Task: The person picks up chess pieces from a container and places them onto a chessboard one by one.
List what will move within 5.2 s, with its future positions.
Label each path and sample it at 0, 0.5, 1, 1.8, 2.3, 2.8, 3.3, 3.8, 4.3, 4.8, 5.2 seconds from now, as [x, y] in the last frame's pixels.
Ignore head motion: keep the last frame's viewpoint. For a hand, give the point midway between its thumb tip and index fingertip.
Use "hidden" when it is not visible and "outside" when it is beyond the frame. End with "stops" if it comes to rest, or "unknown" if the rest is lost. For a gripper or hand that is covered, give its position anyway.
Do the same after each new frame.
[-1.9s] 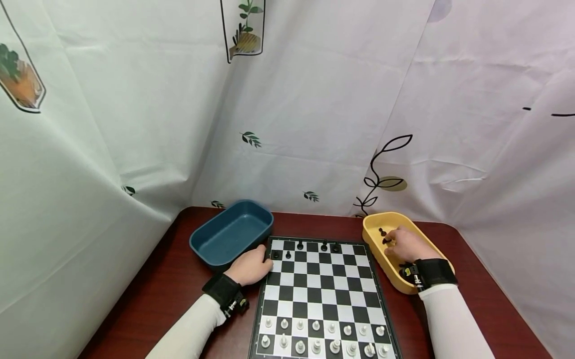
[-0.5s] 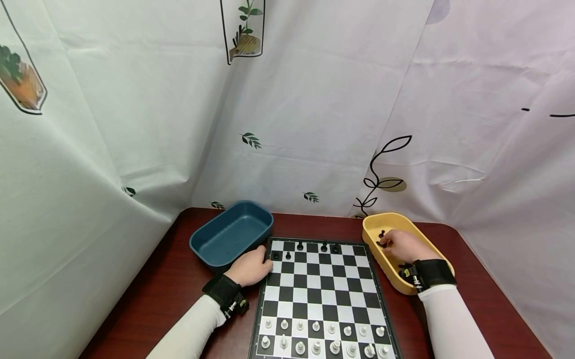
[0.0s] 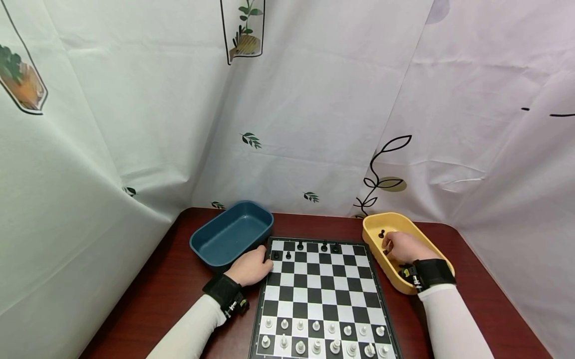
black chess piece: [385, 250] [388, 250] [388, 238] [387, 227] [378, 221] [350, 222] [315, 223] [295, 228] [289, 238] [288, 244] [289, 244]
right hand: [393, 256] [393, 254] [388, 244] [389, 228] [381, 224] [350, 226] [313, 227] [294, 231] [289, 240] [288, 245] [289, 246]

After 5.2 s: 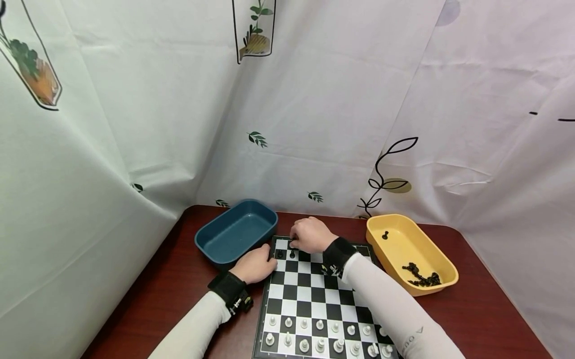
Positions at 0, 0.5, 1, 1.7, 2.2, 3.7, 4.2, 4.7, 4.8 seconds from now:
right hand: [293, 245] [293, 246] [291, 242] [320, 226] [361, 224] [397, 230] [395, 237] [388, 244] [388, 245]

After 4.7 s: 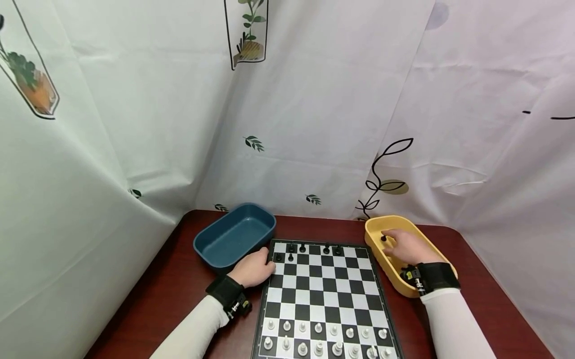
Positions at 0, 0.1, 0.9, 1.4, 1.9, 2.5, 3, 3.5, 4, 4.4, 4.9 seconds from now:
black chess piece: [384, 238] [384, 238] [385, 240] [387, 242] [388, 248] [387, 245] [390, 240] [387, 231] [358, 223] [325, 222] [297, 226]
right hand: [387, 245] [386, 246] [387, 248] [390, 246] [393, 247] [392, 246] [396, 242] [390, 230] [360, 227] [324, 226] [295, 232]

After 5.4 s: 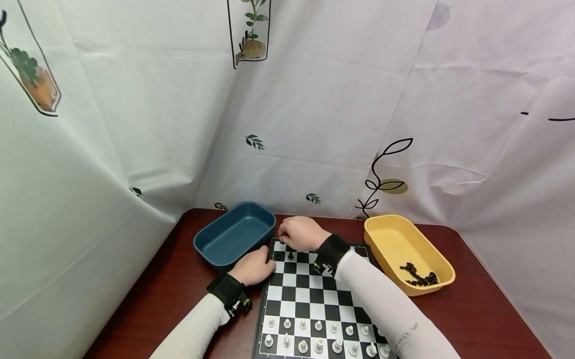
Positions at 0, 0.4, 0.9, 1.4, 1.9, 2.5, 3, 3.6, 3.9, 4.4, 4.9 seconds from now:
right hand: [281, 240] [276, 245] [278, 246] [278, 246] [278, 246] [289, 236] [325, 227] [376, 222] [391, 222] [389, 231] [384, 241]

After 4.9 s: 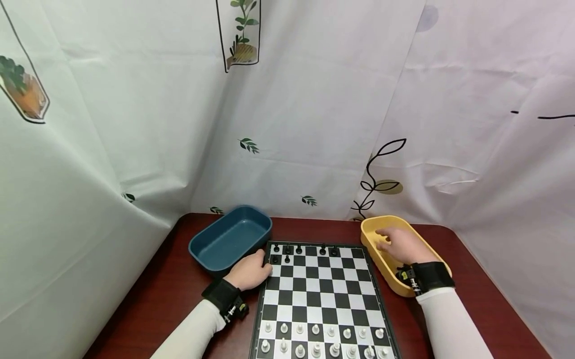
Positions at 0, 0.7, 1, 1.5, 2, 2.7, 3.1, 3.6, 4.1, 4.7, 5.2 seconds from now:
black chess pawn: hidden hidden hidden hidden hidden hidden hidden hidden [395, 250] [393, 230] [374, 225]
right hand: [381, 242] [377, 249] [377, 254] [385, 260] [392, 265] [403, 266] [404, 273] [406, 271] [401, 257] [395, 235] [375, 227]

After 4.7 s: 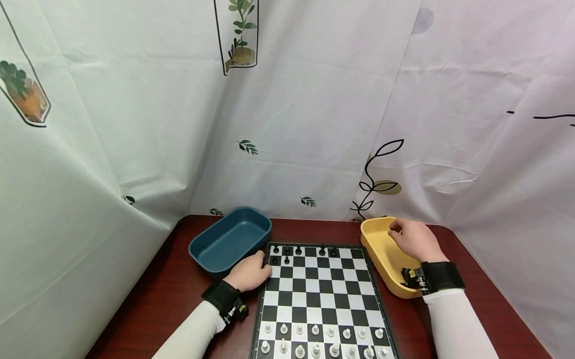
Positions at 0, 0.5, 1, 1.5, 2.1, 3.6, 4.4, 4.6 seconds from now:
black chess pawn: [392, 230] [373, 225] [342, 235] [316, 247] [299, 254] [299, 260] stops
right hand: [394, 235] [374, 227] [343, 238] [316, 251] [298, 259] [302, 257] [352, 232] [372, 229]

